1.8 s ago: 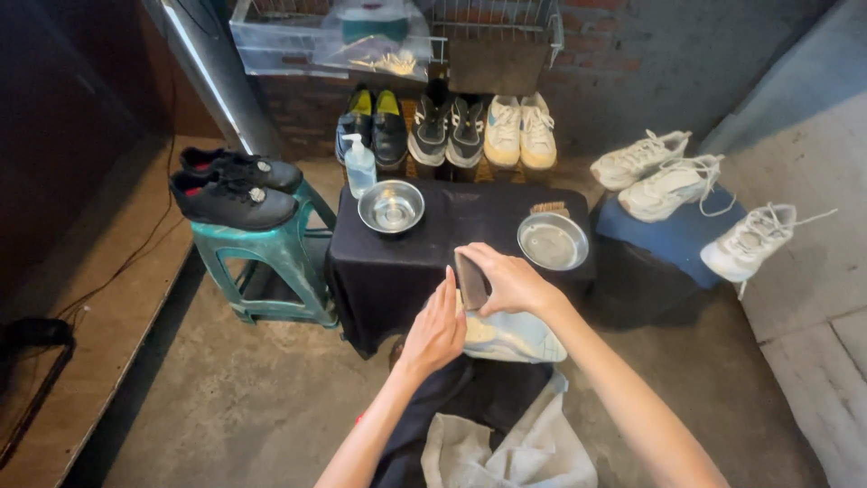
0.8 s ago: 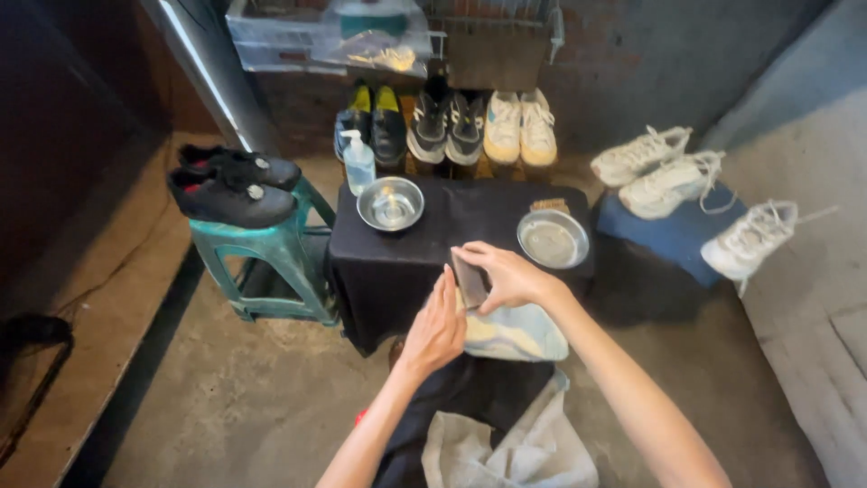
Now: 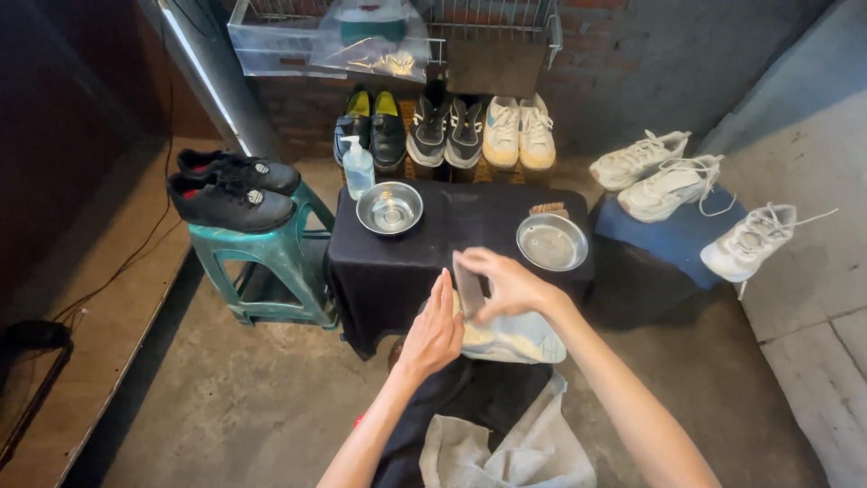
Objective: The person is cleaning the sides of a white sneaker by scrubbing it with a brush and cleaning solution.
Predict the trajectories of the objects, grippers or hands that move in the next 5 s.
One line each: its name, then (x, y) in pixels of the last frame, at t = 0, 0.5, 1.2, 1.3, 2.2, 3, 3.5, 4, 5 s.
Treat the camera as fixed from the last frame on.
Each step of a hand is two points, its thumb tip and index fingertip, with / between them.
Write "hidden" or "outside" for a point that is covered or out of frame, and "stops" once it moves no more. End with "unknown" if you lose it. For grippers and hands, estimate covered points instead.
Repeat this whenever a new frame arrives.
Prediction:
dark-backed scrub brush: (469, 287) (470, 311) (489, 298) (490, 299) (498, 294) (500, 301) (488, 331) (503, 374) (564, 229)
white sneaker with cream sole: (505, 336) (504, 342) (497, 341) (495, 343) (502, 342) (503, 345) (477, 341) (504, 319) (503, 320)
left hand: (457, 321)/(446, 273) (454, 320)/(446, 272) (454, 321)/(448, 275) (456, 321)/(448, 274) (461, 323)/(461, 278) (458, 323)/(461, 281) (460, 319)/(462, 277) (461, 319)/(461, 279) (472, 318)/(466, 284)
right hand: (480, 329)/(458, 260) (479, 346)/(450, 280) (486, 342)/(486, 266) (484, 342)/(490, 266) (495, 338)/(496, 264) (492, 343)/(500, 269) (505, 367)/(470, 305) (517, 411)/(486, 339) (546, 233)/(583, 208)

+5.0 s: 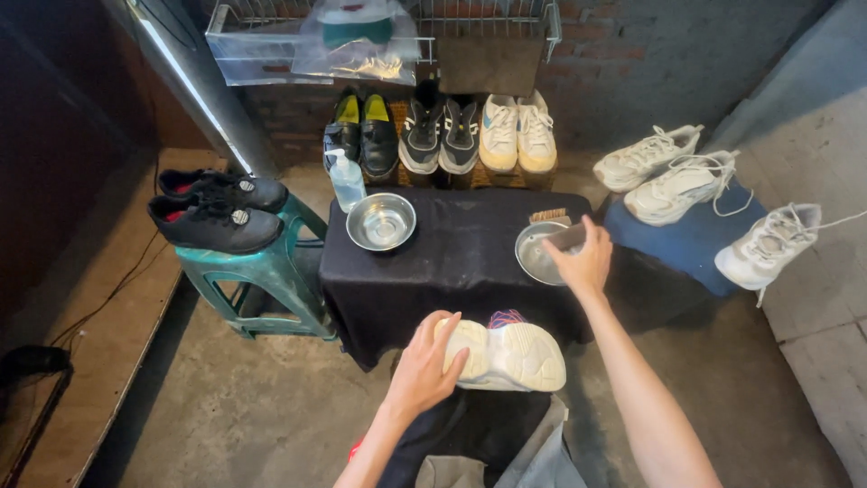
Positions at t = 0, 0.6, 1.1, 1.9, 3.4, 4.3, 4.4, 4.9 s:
dark-backed scrub brush: (565, 240) (562, 250) (560, 261) (482, 373) (489, 344) (487, 312) (489, 336) (495, 352)
white sneaker with cream sole: (499, 355) (499, 358) (501, 354) (498, 355) (493, 376) (497, 368) (472, 358) (476, 358)
left hand: (464, 354)/(457, 316) (468, 355)/(460, 316) (471, 354)/(462, 310) (463, 372)/(461, 320) (466, 367)/(455, 309) stops
right hand: (546, 245)/(586, 216) (544, 256)/(582, 230) (532, 270)/(567, 242) (485, 420)/(465, 352) (494, 381)/(470, 317) (478, 358)/(473, 292) (488, 381)/(474, 316) (495, 397)/(471, 330)

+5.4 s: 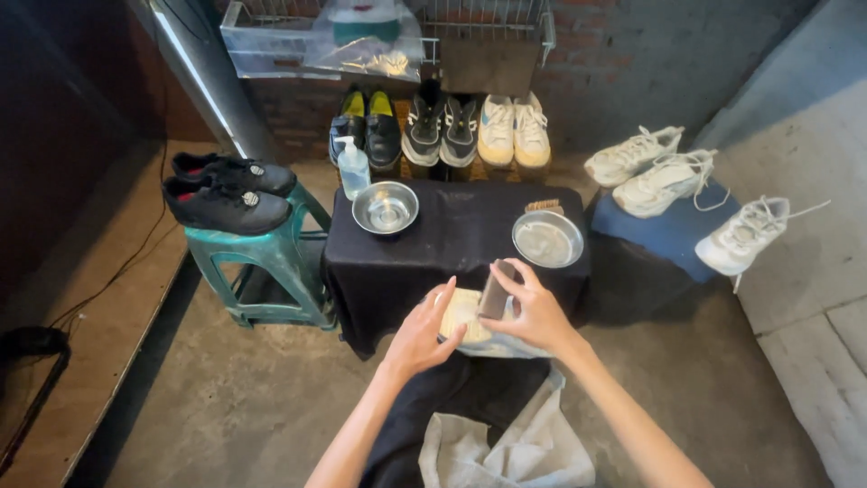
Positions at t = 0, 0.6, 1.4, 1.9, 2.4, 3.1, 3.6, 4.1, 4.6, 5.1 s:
dark-backed scrub brush: (496, 291) (499, 302) (499, 290) (476, 333) (489, 283) (488, 281) (463, 334) (482, 282) (460, 334) (484, 291)
white sneaker with cream sole: (490, 332) (487, 329) (489, 330) (503, 318) (491, 328) (489, 327) (498, 314) (485, 328) (504, 314) (485, 330)
left hand: (464, 331)/(454, 278) (463, 332)/(455, 279) (465, 329)/(456, 278) (455, 318)/(454, 273) (453, 315)/(451, 271) (452, 317)/(450, 271) (447, 314)/(449, 271) stops
right hand: (480, 330)/(491, 270) (492, 343)/(491, 279) (484, 327)/(498, 266) (472, 376)/(464, 306) (478, 320)/(485, 259) (478, 318)/(486, 257) (458, 377)/(449, 307) (470, 319)/(483, 258) (451, 382)/(451, 307) (471, 321)/(489, 262)

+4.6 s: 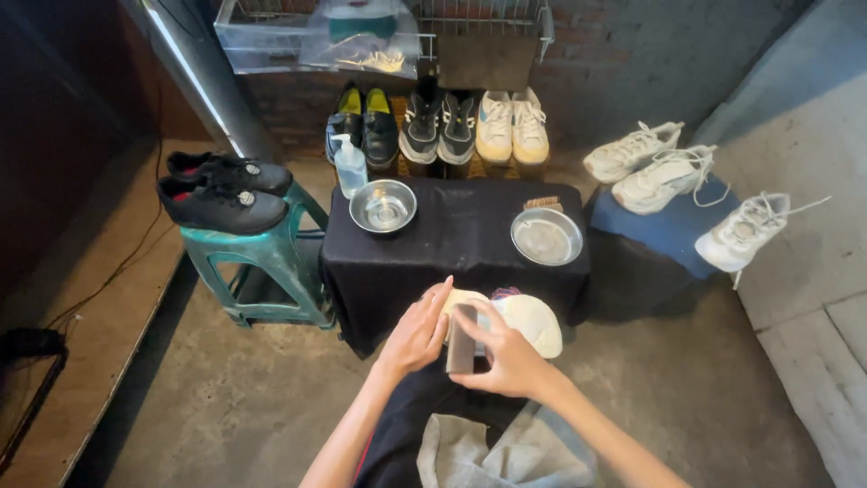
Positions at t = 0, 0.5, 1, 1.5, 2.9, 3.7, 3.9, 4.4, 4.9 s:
dark-backed scrub brush: (461, 339) (485, 296) (468, 325) (472, 313) (475, 288) (470, 302) (464, 316) stops
white sneaker with cream sole: (505, 319) (486, 335) (516, 324) (511, 325) (496, 333) (506, 324) (514, 317) stops
right hand: (452, 387)/(452, 312) (472, 326)/(490, 267) (451, 360)/(466, 292) (461, 349)/(467, 283) (456, 324)/(465, 263) (456, 339)/(463, 275) (452, 356)/(452, 288) (450, 347)/(463, 279) (450, 355)/(458, 284)

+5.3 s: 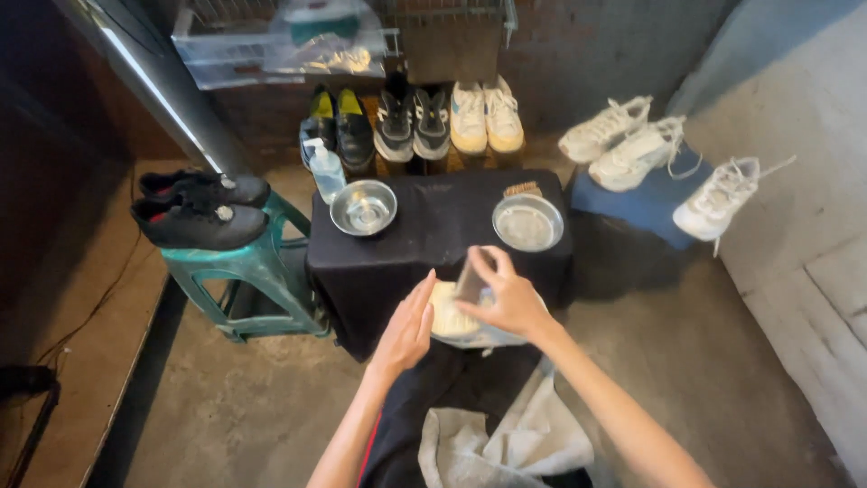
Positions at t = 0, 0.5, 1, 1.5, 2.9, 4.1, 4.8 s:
dark-backed scrub brush: (471, 278) (460, 312) (452, 302) (461, 282) (475, 325) (479, 309) (482, 294)
white sneaker with cream sole: (477, 323) (501, 309) (499, 307) (484, 328) (491, 312) (471, 305) (469, 311)
left hand: (429, 309)/(435, 271) (431, 308)/(435, 272) (432, 309)/(436, 272) (431, 312)/(435, 274) (451, 318)/(436, 273) (456, 332)/(433, 268) (463, 337)/(439, 272)
right hand: (458, 311)/(470, 252) (445, 349)/(457, 280) (444, 347)/(442, 277) (452, 318)/(458, 257) (464, 365)/(467, 295) (469, 344)/(471, 279) (473, 328)/(479, 266)

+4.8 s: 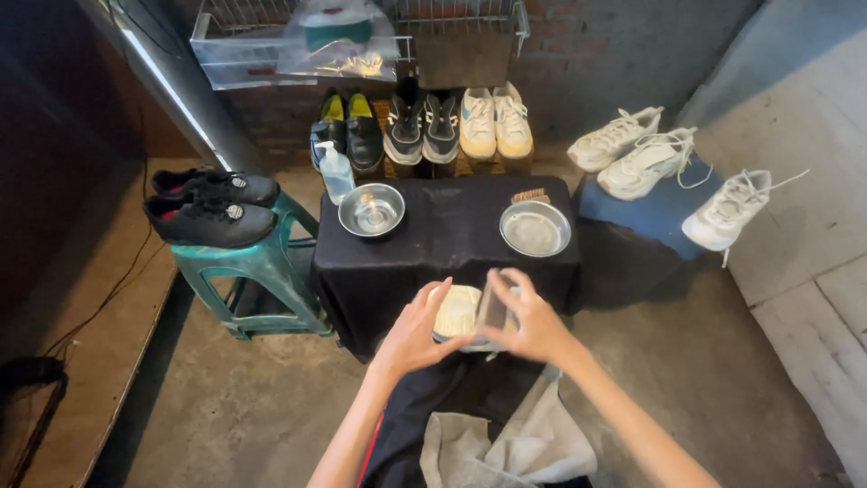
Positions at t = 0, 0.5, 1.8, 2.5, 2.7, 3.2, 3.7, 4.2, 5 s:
dark-backed scrub brush: (490, 302) (493, 303) (466, 285) (465, 290) (455, 296) (455, 282) (473, 281) (461, 307) (532, 290)
white sneaker with cream sole: (477, 319) (478, 319) (505, 323) (497, 332) (502, 323) (495, 329) (491, 331) (500, 315) (494, 322)
right hand: (480, 336)/(488, 274) (480, 336)/(490, 275) (444, 303)/(471, 257) (451, 318)/(465, 262) (434, 327)/(452, 265) (437, 307)/(458, 256) (454, 307)/(475, 253) (444, 336)/(460, 274) (511, 311)/(535, 270)

